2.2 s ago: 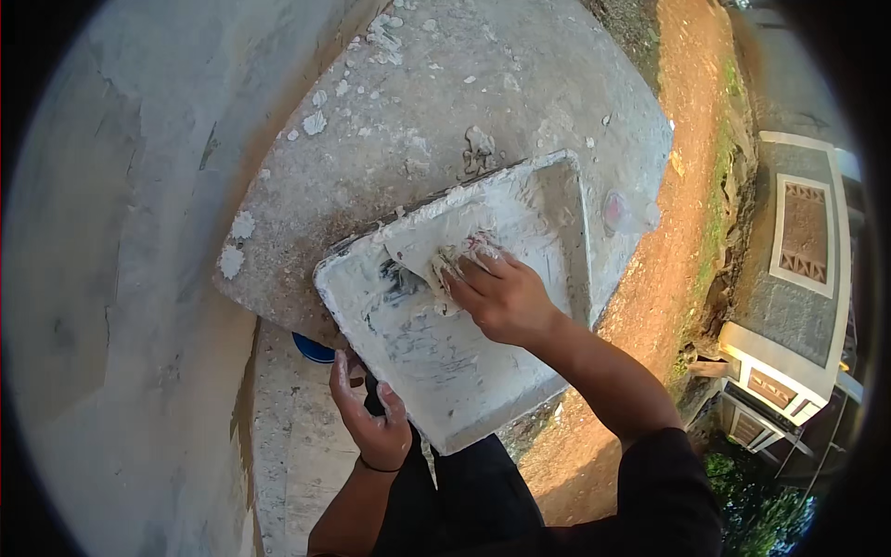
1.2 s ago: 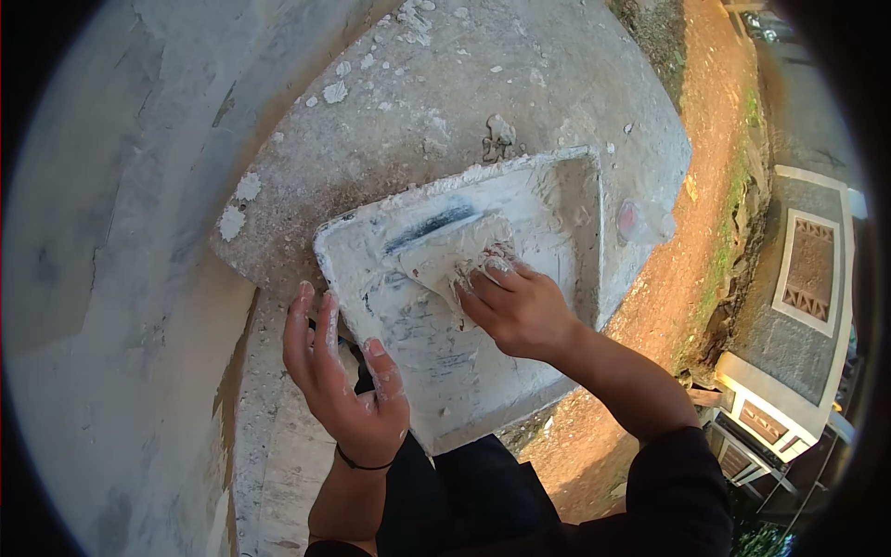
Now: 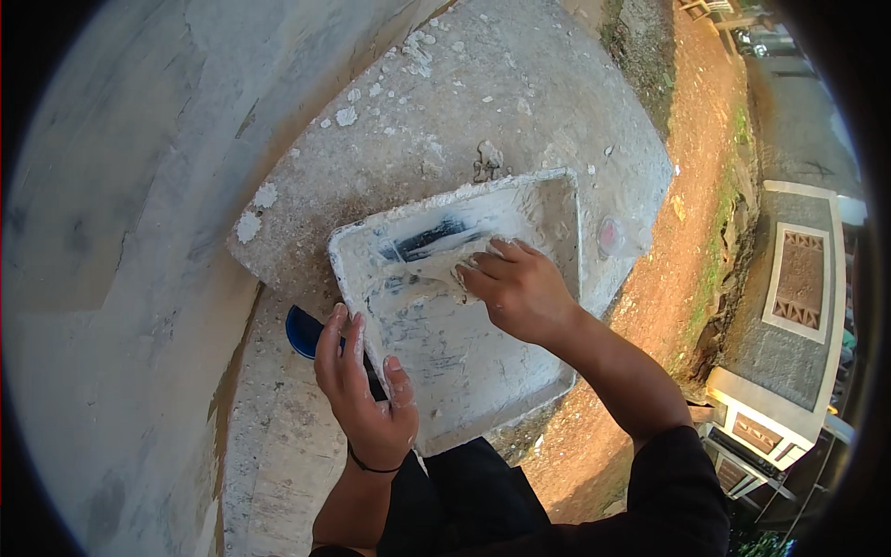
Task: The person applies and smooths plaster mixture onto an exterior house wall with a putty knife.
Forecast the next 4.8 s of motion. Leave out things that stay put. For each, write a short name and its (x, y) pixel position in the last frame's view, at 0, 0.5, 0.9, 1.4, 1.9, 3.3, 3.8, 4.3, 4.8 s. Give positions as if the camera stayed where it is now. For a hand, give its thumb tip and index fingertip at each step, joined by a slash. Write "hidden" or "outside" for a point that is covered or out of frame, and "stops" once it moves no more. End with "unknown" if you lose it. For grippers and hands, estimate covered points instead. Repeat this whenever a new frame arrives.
plaster-covered putty knife: (452, 265) (496, 263) (478, 262) (454, 264) (462, 286) (493, 268) (485, 308) (542, 308) (476, 347)
right hand: (485, 292)/(457, 270) (517, 307)/(501, 284) (503, 312)/(483, 288) (476, 316)/(463, 285) (482, 338)/(466, 320) (523, 294)/(526, 277) (511, 316)/(521, 311) (560, 347)/(557, 321) (480, 390)/(474, 371)

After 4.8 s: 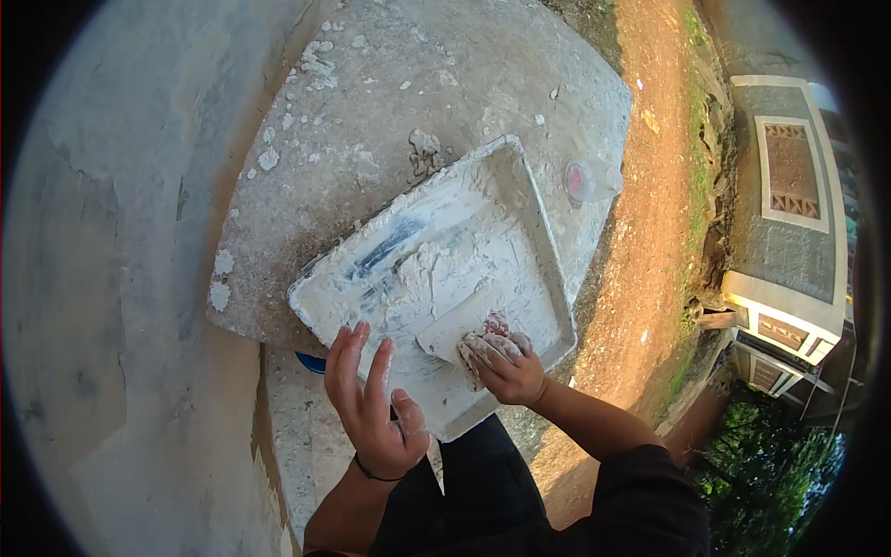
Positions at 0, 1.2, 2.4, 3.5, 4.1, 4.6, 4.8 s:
plaster-covered putty knife: (466, 331) (438, 290) (428, 248) (429, 240) (427, 246) (435, 265) (442, 277)
left hand: (402, 389)/(379, 342) (390, 391)/(362, 352) (376, 389)/(348, 349) (419, 397)/(395, 354) (427, 419)/(399, 377) (426, 439)/(395, 393) (427, 441)/(396, 393)
right hand: (482, 371)/(471, 356) (459, 331)/(446, 317) (463, 292)/(438, 270) (469, 289)/(443, 264) (468, 292)/(446, 268) (466, 306)/(447, 295) (481, 314)/(467, 306)

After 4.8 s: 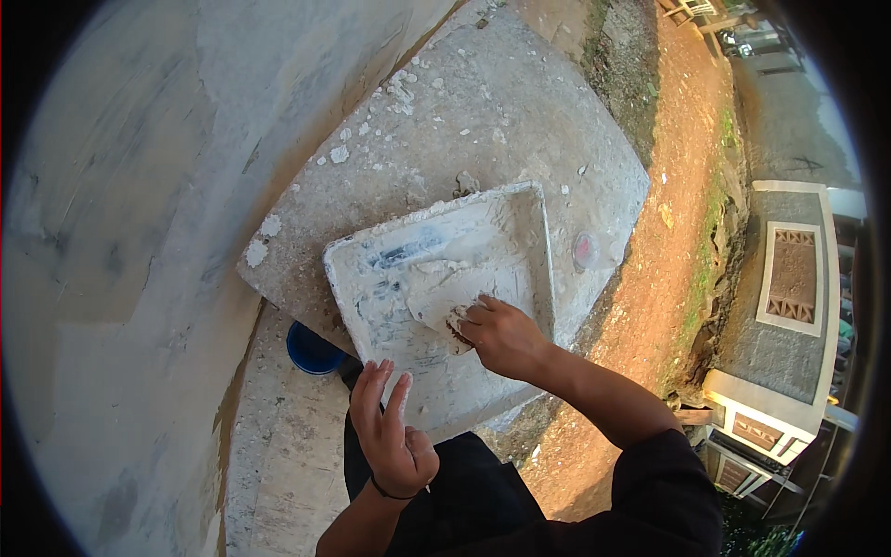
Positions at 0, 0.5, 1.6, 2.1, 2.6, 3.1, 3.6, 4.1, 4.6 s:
plaster-covered putty knife: (452, 301) (463, 304) (479, 280) (474, 318) (496, 358) (451, 274) (450, 281) (456, 300) (458, 286)
left hand: (411, 429)/(397, 376) (407, 432)/(396, 381) (413, 430)/(406, 382) (414, 438)/(410, 386) (399, 435)/(396, 386) (389, 400)/(382, 355) (380, 394)/(383, 343) (375, 406)/(380, 354) (387, 400)/(384, 350)
right hand: (478, 340)/(467, 331) (490, 345)/(469, 323) (508, 297)/(507, 275) (491, 328)/(498, 314) (518, 375)/(517, 361) (488, 280)/(478, 278) (442, 319)/(443, 307) (465, 346)/(458, 331) (464, 331)/(457, 319)

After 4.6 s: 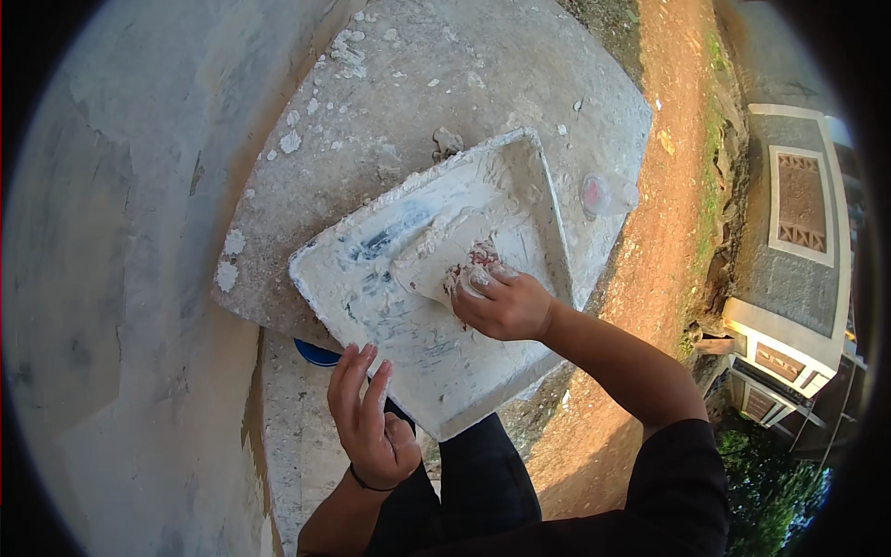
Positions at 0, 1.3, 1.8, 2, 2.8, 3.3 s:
plaster-covered putty knife: (455, 262) (443, 261) (444, 282) (437, 246) stops
right hand: (470, 311)/(460, 299) (471, 305)/(460, 288) (476, 315)/(463, 301) (467, 288)/(454, 270) (475, 296)/(460, 278) (462, 302)/(448, 284)

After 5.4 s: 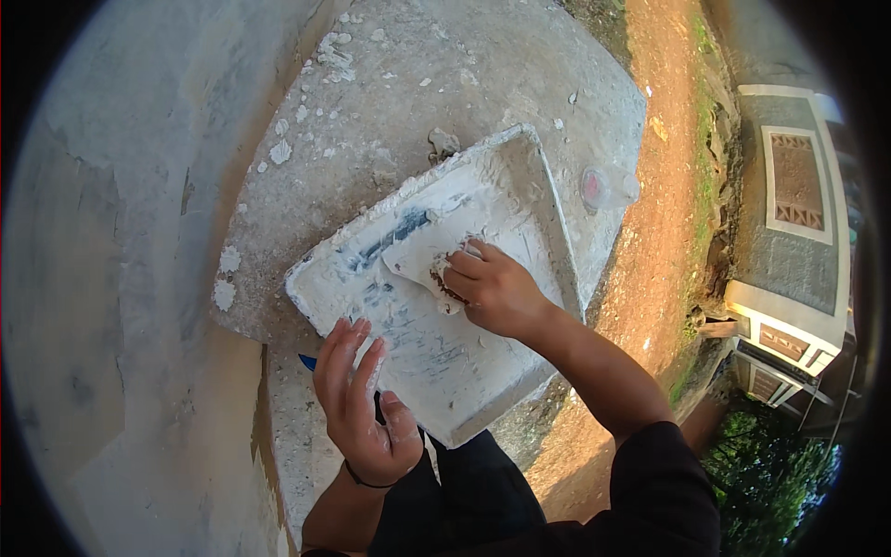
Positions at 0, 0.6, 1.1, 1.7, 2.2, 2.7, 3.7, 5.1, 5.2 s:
plaster-covered putty knife: (433, 253) (464, 250) (483, 273) (440, 262) (439, 273) (441, 278) (446, 267) (446, 257) (458, 265)
left hand: (390, 395)/(377, 339) (423, 410)/(407, 353) (450, 359)/(445, 291) (420, 129)/(431, 127) (438, 127)/(438, 112) (446, 129)/(434, 101) (455, 128)/(436, 108) (453, 131)/(438, 103) (455, 135)/(430, 109)
right hand: (459, 289)/(443, 277) (504, 262)/(501, 248) (513, 279)/(514, 267) (454, 327)/(437, 297) (460, 330)/(441, 308) (471, 329)/(455, 315) (477, 309)/(460, 284) (483, 299)/(456, 274) (494, 310)/(467, 283)

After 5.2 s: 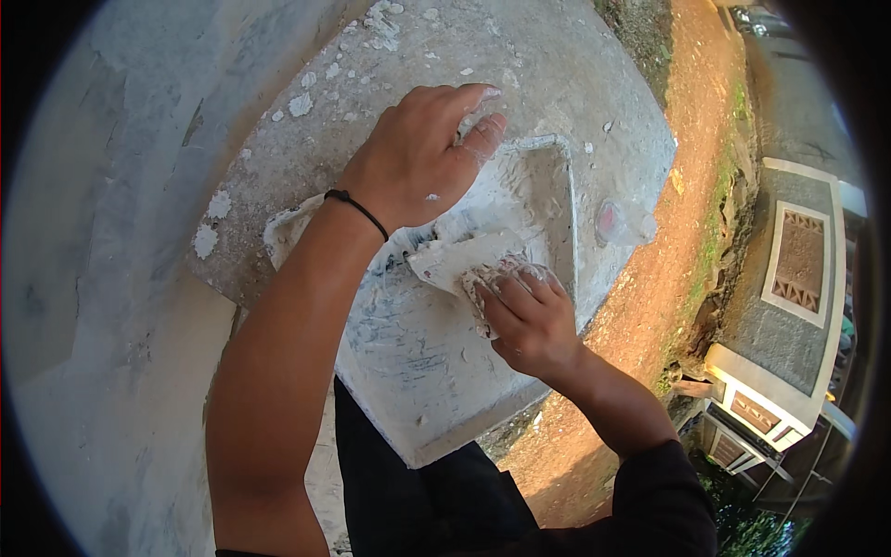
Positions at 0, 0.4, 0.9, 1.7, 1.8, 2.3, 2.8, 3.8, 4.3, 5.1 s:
plaster-covered putty knife: (466, 266) (454, 241) (450, 264) (476, 319) (481, 340) (448, 261) (472, 325) (456, 263) (481, 269) (474, 268)
left hand: (503, 125)/(481, 95) (494, 118)/(491, 92) (500, 121)/(501, 91) (487, 126)/(496, 98) (486, 125)/(494, 95) (479, 122)/(492, 94) (485, 123)/(496, 94) (475, 119)/(493, 93) (483, 127)/(498, 97) (468, 115)/(482, 92)
right hand: (492, 322)/(472, 287) (474, 288)/(463, 259) (473, 324)/(460, 299) (495, 379)/(482, 356) (500, 390)/(486, 367) (470, 323)/(450, 295) (495, 379)/(484, 357) (481, 306)/(473, 294) (532, 275)/(510, 264) (506, 276)/(504, 262)

